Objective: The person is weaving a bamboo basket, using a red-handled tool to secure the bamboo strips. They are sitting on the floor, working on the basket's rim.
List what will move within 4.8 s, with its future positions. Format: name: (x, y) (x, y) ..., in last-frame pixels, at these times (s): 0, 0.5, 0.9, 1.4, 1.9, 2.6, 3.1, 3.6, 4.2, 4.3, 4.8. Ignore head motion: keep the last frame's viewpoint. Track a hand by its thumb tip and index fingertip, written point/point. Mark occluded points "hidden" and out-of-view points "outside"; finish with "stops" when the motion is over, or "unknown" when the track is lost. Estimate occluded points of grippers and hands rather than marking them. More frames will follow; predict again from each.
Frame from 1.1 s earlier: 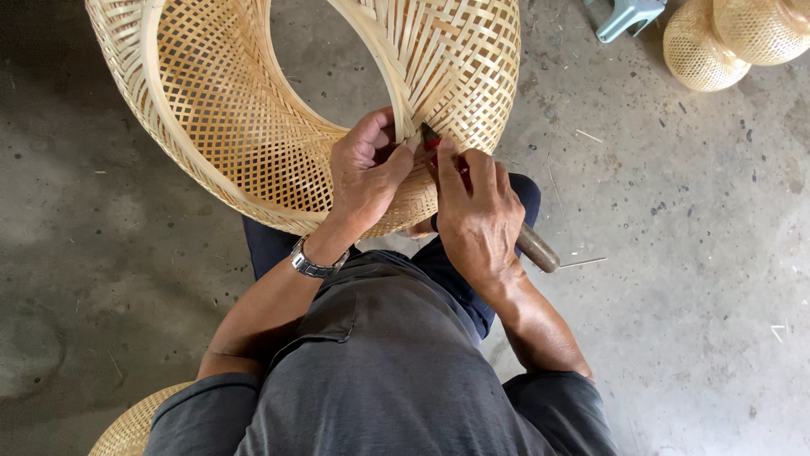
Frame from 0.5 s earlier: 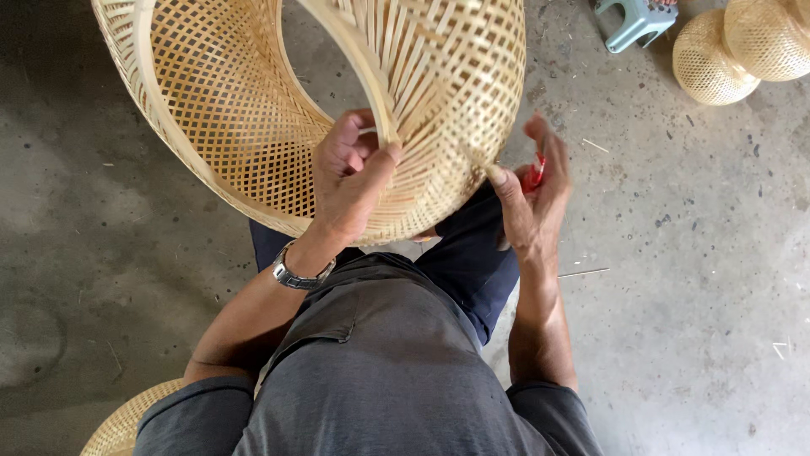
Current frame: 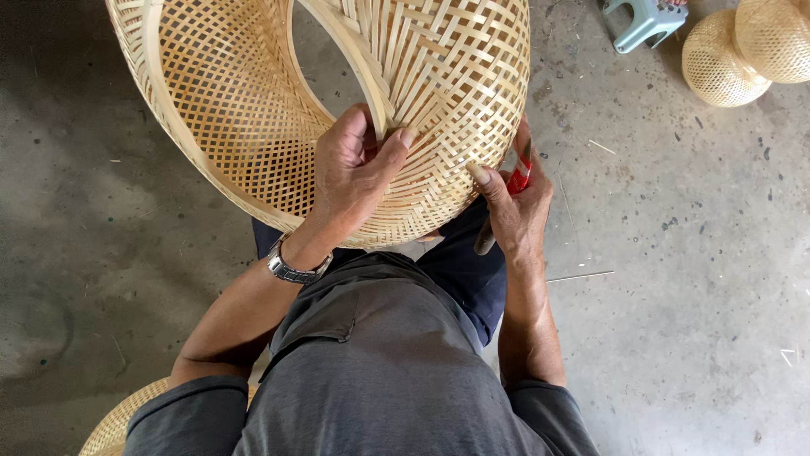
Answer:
large ring-shaped woven bamboo basket: (301, 111) (296, 113) (290, 109) (290, 117) (289, 123) (292, 127) (289, 124) (292, 119) (292, 93) (295, 68) (409, 60)
knife tool with red-wrapped wooden handle: (513, 190) (513, 188) (544, 190) (507, 167) (502, 168) (499, 171) (539, 181) (509, 194) (495, 229) (494, 238) (489, 244)
left hand: (409, 130)/(401, 131) (417, 151)/(412, 121) (431, 153)/(425, 131) (433, 168)/(429, 150) (435, 176)/(432, 153) (436, 174)/(436, 154) (427, 164)/(430, 157) (422, 146)/(433, 99) (417, 159)/(423, 118) (419, 159)/(424, 142) (423, 171)/(431, 158)
right hand: (475, 166)/(517, 116) (479, 161)/(517, 114) (489, 164)/(512, 130) (457, 170)/(462, 138) (457, 176)/(457, 150) (462, 169)/(457, 154) (520, 142)/(537, 124) (460, 182)/(518, 122) (476, 196)/(495, 173) (474, 208)/(474, 201) (488, 221)/(474, 229)

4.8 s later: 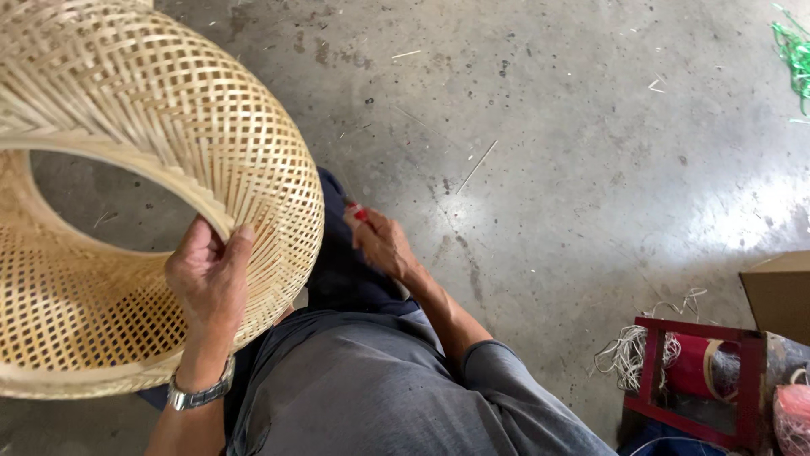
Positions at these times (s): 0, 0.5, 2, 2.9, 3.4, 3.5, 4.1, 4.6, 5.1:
large ring-shaped woven bamboo basket: (139, 158) (80, 267) (81, 280) (78, 280) (82, 280) (83, 279) (81, 281) (84, 277) (87, 273)
knife tool with red-wrapped wooden handle: (370, 231) (370, 225) (332, 234) (329, 242) (320, 240) (319, 240) (326, 241) (329, 239) (332, 231)
left hand: (244, 229)/(242, 214) (262, 223)/(244, 190) (260, 232)/(240, 190) (260, 222)/(234, 185) (255, 225)/(236, 185) (254, 226)/(237, 184) (251, 234)/(227, 182) (254, 235)/(235, 187) (260, 226)/(245, 192)
right hand: (351, 215)/(350, 228) (353, 208)/(353, 186) (291, 241)/(274, 213) (269, 242)/(262, 210) (276, 238)/(263, 209) (280, 237)/(268, 211) (293, 239)/(261, 210) (293, 237)/(269, 213) (294, 234)/(281, 200)

